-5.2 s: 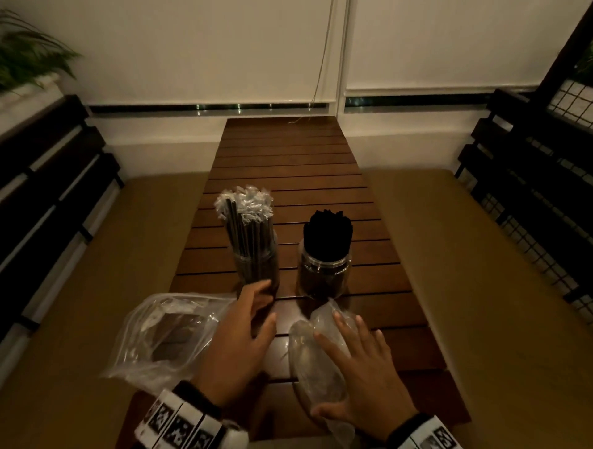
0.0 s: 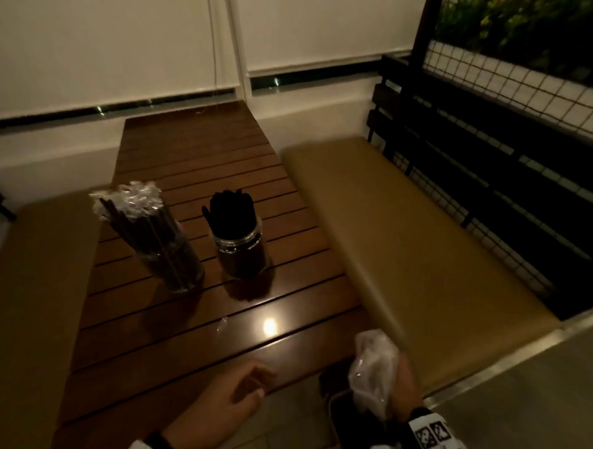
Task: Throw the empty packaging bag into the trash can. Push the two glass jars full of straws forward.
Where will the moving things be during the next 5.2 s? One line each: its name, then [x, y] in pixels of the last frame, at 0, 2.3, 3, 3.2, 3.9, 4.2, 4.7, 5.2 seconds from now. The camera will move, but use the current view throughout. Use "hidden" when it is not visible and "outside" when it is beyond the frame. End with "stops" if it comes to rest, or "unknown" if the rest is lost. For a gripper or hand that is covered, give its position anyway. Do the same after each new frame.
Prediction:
glass jar of wrapped straws: [159, 243] [159, 243] [161, 242] [160, 244] [170, 229] [168, 213] [169, 183] [165, 165]
glass jar of black straws: [238, 236] [238, 236] [237, 234] [234, 231] [223, 220] [221, 207] [213, 178] [207, 163]

